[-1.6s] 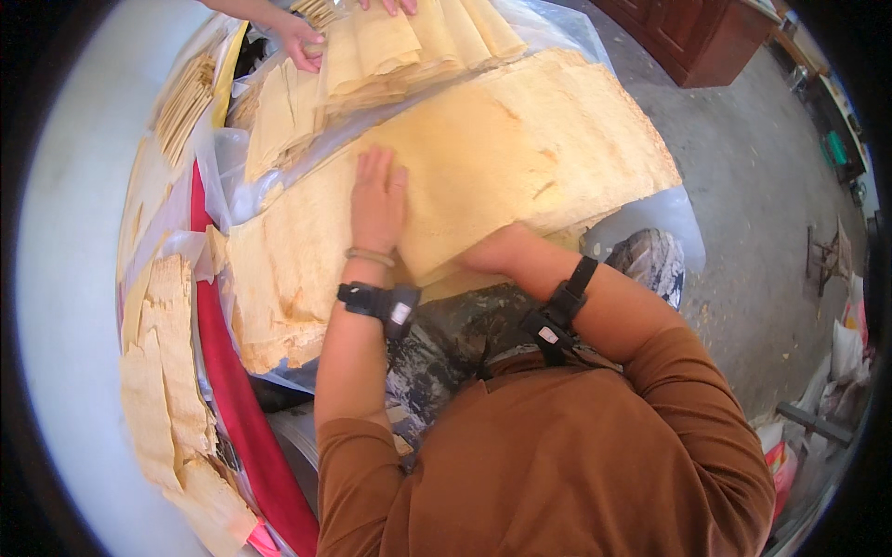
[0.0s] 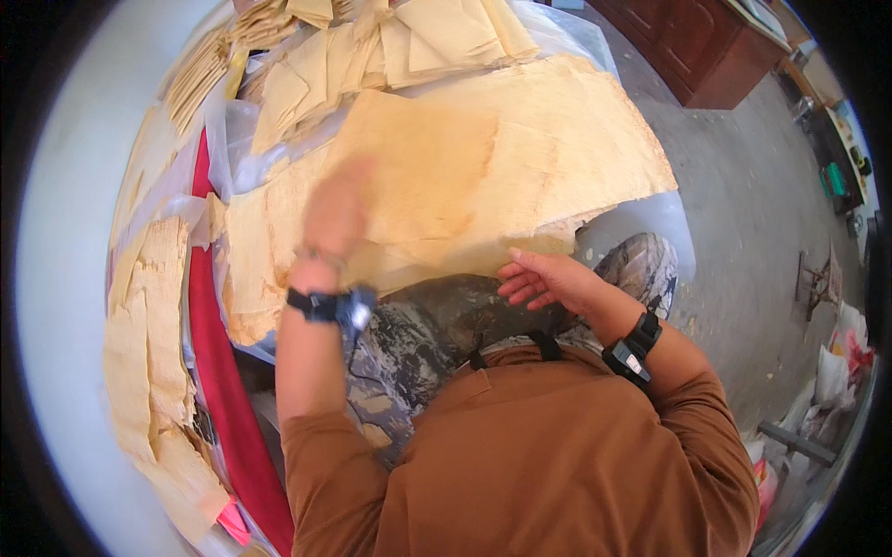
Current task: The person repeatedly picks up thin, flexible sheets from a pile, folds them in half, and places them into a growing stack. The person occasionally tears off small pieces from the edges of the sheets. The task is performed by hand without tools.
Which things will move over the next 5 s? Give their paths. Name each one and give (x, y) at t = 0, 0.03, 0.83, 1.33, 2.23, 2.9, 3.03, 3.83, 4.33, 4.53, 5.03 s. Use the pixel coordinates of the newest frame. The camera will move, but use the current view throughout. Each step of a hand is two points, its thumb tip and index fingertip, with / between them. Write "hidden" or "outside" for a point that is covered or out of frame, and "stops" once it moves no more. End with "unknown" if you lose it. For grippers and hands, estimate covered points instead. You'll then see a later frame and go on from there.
thin yellow sheet: (418, 174) (416, 175) (407, 179) (410, 184) (419, 196) (396, 174) (397, 174) (410, 167) (404, 169) (395, 169) (393, 160)
left hand: (359, 201)/(371, 170) (380, 215)/(398, 182) (484, 265)/(482, 223) (471, 266)/(487, 226) (428, 281)/(453, 266) (365, 201)/(363, 201) (366, 204)/(358, 208) (362, 194)/(352, 204) (362, 194)/(354, 207) (359, 192)/(350, 204) (401, 229)/(391, 192)
right hand: (515, 250)/(504, 277) (509, 251)/(500, 278) (537, 244)/(526, 254) (545, 223)/(530, 243) (552, 198)/(537, 213) (430, 219)/(411, 180) (433, 222)/(419, 179) (451, 120)/(481, 114) (453, 100)/(460, 75) (424, 197)/(406, 159) (453, 179)/(431, 156)

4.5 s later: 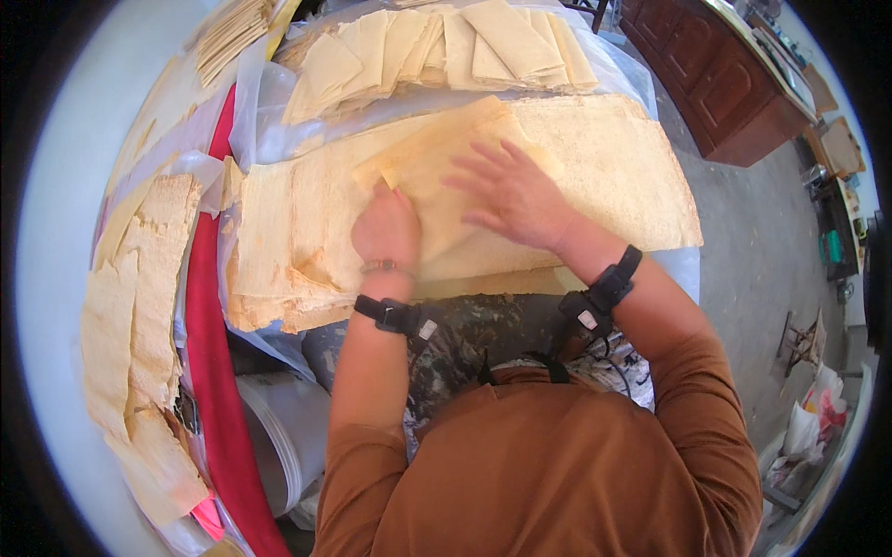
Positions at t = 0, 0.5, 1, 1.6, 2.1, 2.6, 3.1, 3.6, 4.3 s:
thin yellow sheet: (446, 174) (449, 166) (455, 199) (453, 191) (454, 186) (459, 46) (485, 34) (465, 51) (465, 51)
thin yellow sheet: (578, 174) (578, 174) (578, 174) (578, 174) (578, 174) (578, 174) (578, 174) (578, 174) (431, 197)
left hand: (399, 189)/(385, 199) (440, 236)/(437, 196) (377, 196)/(373, 219) (490, 222)/(465, 169) (414, 229)/(423, 187) (415, 89)/(411, 78) (467, 90)/(455, 77) (291, 277)/(277, 279) (321, 299)/(328, 282)
right hand: (471, 209)/(460, 166) (501, 196)/(484, 168) (531, 175)/(543, 183) (516, 158)/(535, 131) (498, 219)/(490, 164) (581, 200)/(591, 160) (580, 199)/(589, 161) (554, 202)/(552, 178) (380, 285)/(373, 262)

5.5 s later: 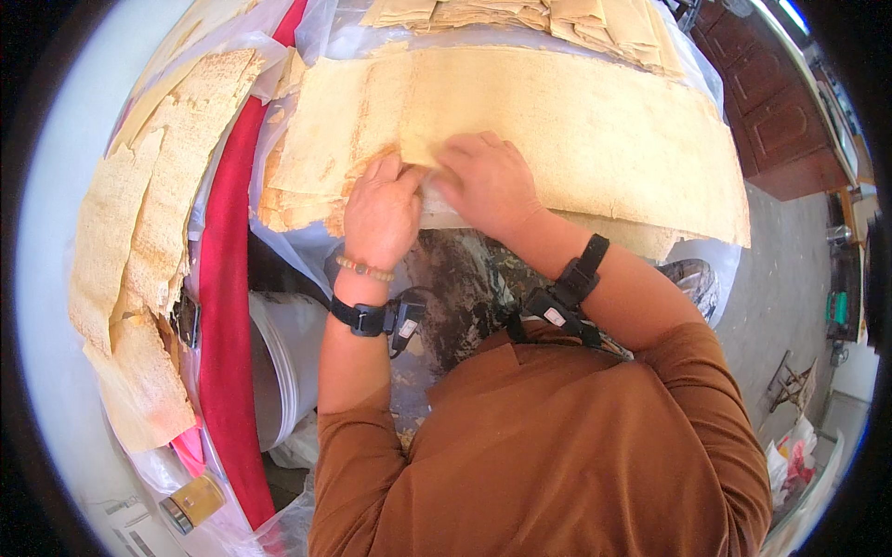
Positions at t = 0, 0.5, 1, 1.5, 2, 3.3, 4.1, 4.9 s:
thin yellow sheet: (537, 128) (534, 127) (557, 125) (577, 108) (664, 113) (733, 162) (710, 117) (687, 71)
left hand: (407, 193)/(419, 168) (424, 181)/(429, 164) (461, 134)/(457, 108) (462, 139)/(461, 102) (490, 134)/(484, 103) (646, 49)/(623, 45) outside outside
right hand: (443, 176)/(451, 164) (455, 139)/(475, 145) (499, 95)/(491, 114) (626, 57)/(604, 63) (769, 61)/(745, 57) (617, 187)/(627, 175) (649, 172)/(645, 144) (649, 172)/(644, 144)

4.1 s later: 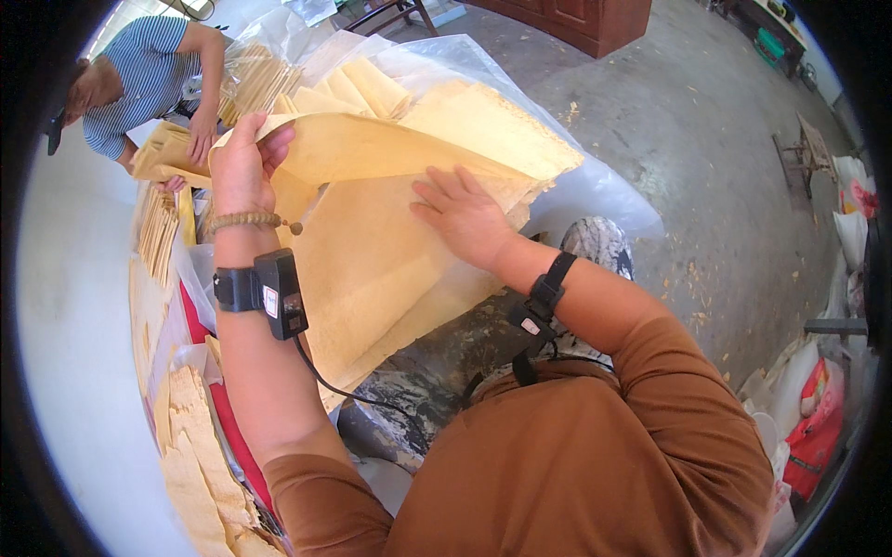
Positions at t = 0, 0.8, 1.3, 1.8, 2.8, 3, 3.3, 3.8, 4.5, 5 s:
thin yellow sheet: (411, 139) (387, 107) (332, 81) (294, 227) (340, 268) (343, 271) (380, 236) (394, 241) (390, 245) (380, 265)
smaller torn yellow sheet piece: (191, 480) (191, 480) (191, 480) (191, 480) (191, 480) (191, 480) (198, 499) (149, 453) (395, 239) (387, 247)
left hand: (258, 111)/(267, 114) (247, 48)/(261, 52) (131, 83)/(145, 76) (147, 333)/(152, 312) (287, 384)/(285, 376) (277, 409)/(278, 401) (213, 469)/(188, 472) (171, 467)/(158, 461) (452, 268)/(446, 252) (458, 262)/(448, 241)
right hand: (439, 222)/(417, 205) (440, 221)/(418, 204) (438, 218)/(425, 202) (433, 165)/(449, 151) (507, 147)/(506, 143) (527, 117)/(525, 115) (537, 126)/(525, 128) (560, 135)/(552, 129) (551, 170)/(536, 175) (499, 206)/(504, 203)

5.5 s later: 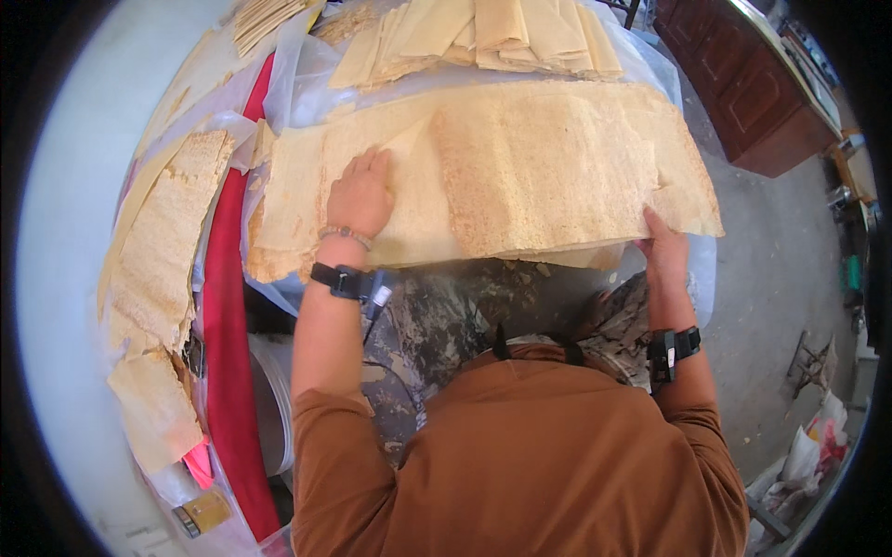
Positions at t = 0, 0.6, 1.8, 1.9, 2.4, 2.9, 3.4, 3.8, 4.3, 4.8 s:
thin yellow sheet: (488, 174) (495, 176) (549, 147) (558, 139) (589, 135) (611, 173) (604, 172) (592, 176) (594, 164) (494, 179)
smaller torn yellow sheet piece: (544, 170) (537, 169) (639, 155) (639, 155) hidden hidden hidden hidden hidden hidden
left hand: (381, 180)/(382, 148) (333, 164)/(341, 177) (538, 34)/(544, 18) (572, 40)/(578, 21) (661, 147)/(653, 136) (556, 124)/(557, 104) (559, 162)/(565, 135) (551, 161)/(554, 133) (544, 182)/(525, 164) (388, 146)/(386, 115)
right hand: (647, 207)/(647, 206) (647, 206)/(643, 213) (524, 198)/(524, 156) (526, 195)/(526, 152) (528, 185)/(533, 151) (526, 183)/(531, 155) (674, 189)/(675, 184) (604, 189)/(606, 161) (615, 188)/(617, 167) (602, 256)/(574, 273)

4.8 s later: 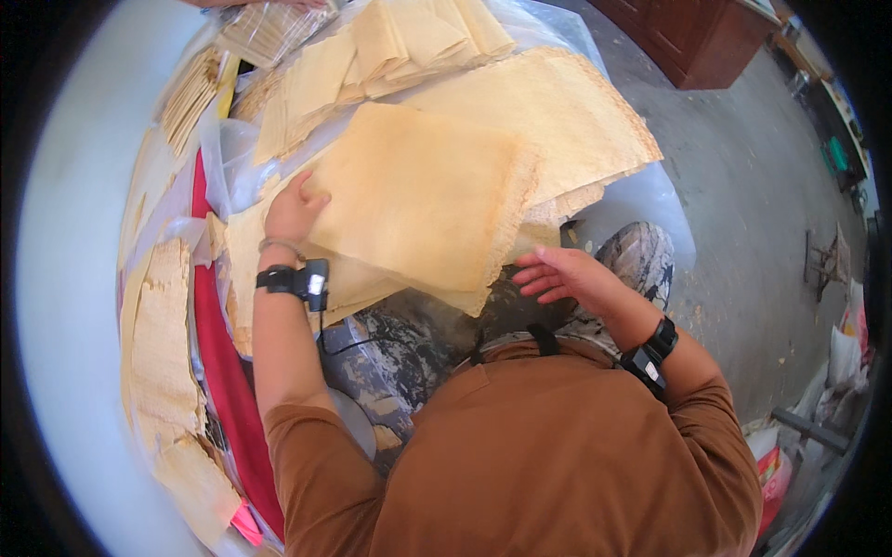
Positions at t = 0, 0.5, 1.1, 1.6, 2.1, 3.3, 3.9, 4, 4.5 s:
thin yellow sheet: (425, 198) (411, 200) (386, 189) (380, 186) (377, 188) (384, 212) stops
left hand: (317, 204)/(307, 176) (422, 286)/(437, 240) (375, 231)/(375, 223) (421, 248)/(384, 209) (372, 269)/(379, 241) (329, 242)/(295, 228) (437, 239)/(397, 189) (437, 243)/(397, 190) (381, 252)/(357, 210)
right hand: (537, 243)/(522, 266) (473, 253)/(471, 264) (432, 221)/(410, 189) (438, 225)/(416, 189) (481, 182)/(440, 169) (443, 174)/(457, 176) (424, 174)/(429, 140) (407, 218)/(390, 179) (423, 224)/(403, 185)

